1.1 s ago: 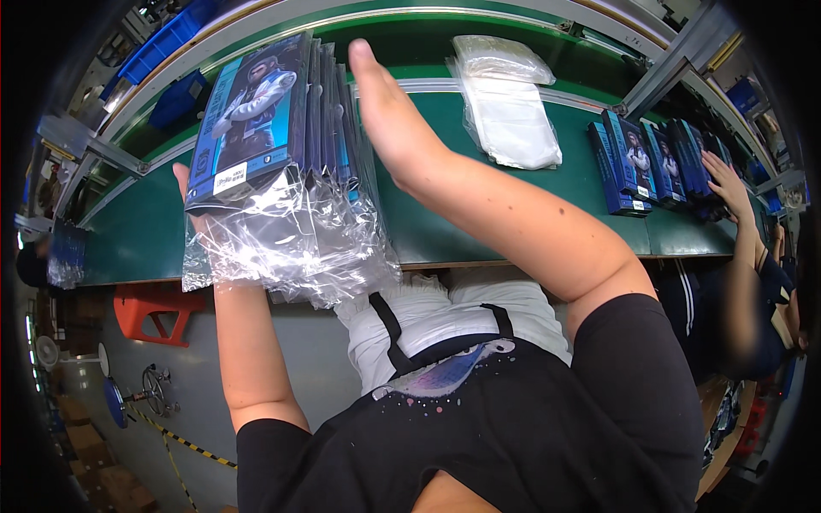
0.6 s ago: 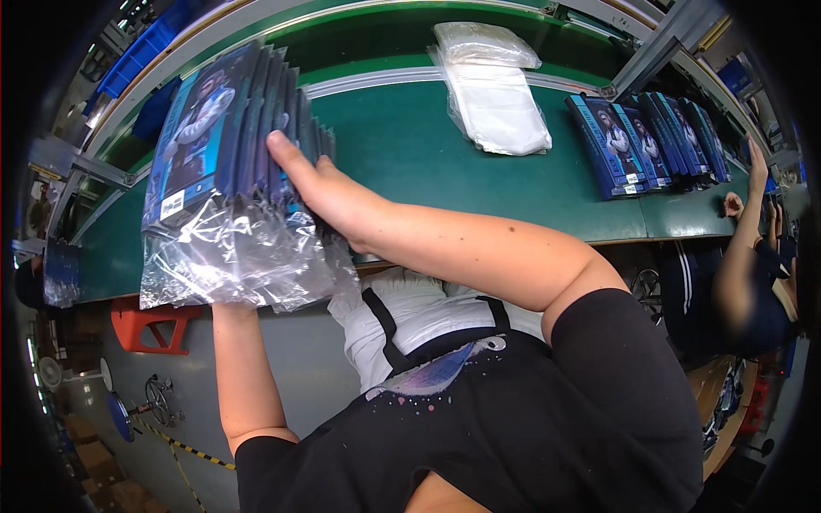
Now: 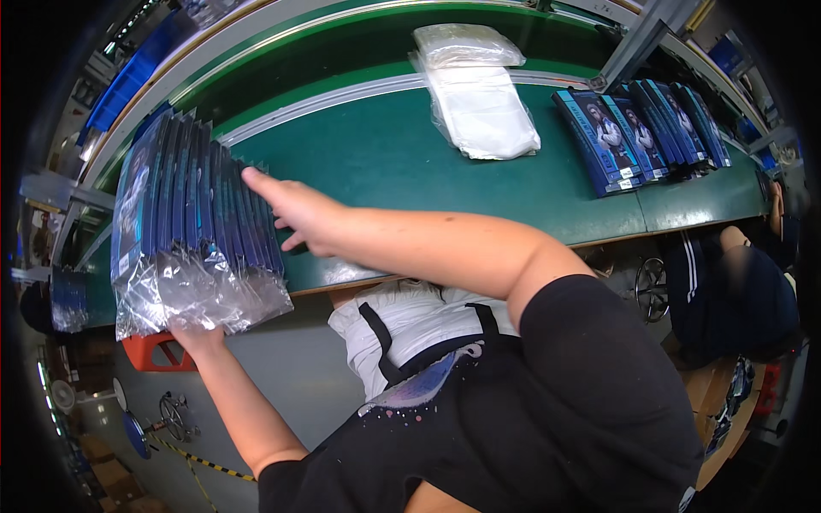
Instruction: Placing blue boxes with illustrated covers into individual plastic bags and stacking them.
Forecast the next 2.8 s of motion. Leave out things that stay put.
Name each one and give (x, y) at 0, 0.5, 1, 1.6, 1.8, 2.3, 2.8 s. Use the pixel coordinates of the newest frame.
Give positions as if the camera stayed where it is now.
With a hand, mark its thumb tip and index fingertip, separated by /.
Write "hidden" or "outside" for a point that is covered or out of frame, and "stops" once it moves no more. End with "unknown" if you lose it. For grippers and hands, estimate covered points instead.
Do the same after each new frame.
stack of bagged blue boxes: (192, 228) (213, 215) stops
blue illustrated box: (602, 136) (610, 133) (616, 128) (554, 185) (568, 197) (559, 191) (551, 187)
left hand: (160, 297)/(166, 268) (469, 214)/(477, 193) (514, 139)/(525, 131) (500, 136)/(505, 127) (499, 132)/(495, 132) (499, 136)/(497, 129) (505, 159)/(524, 129)
right hand: (247, 169)/(261, 194) (590, 129)/(621, 107) (609, 143)/(619, 113) (568, 155)/(535, 140) (575, 161)/(546, 144) (566, 166)/(539, 137) (561, 160)/(557, 150)

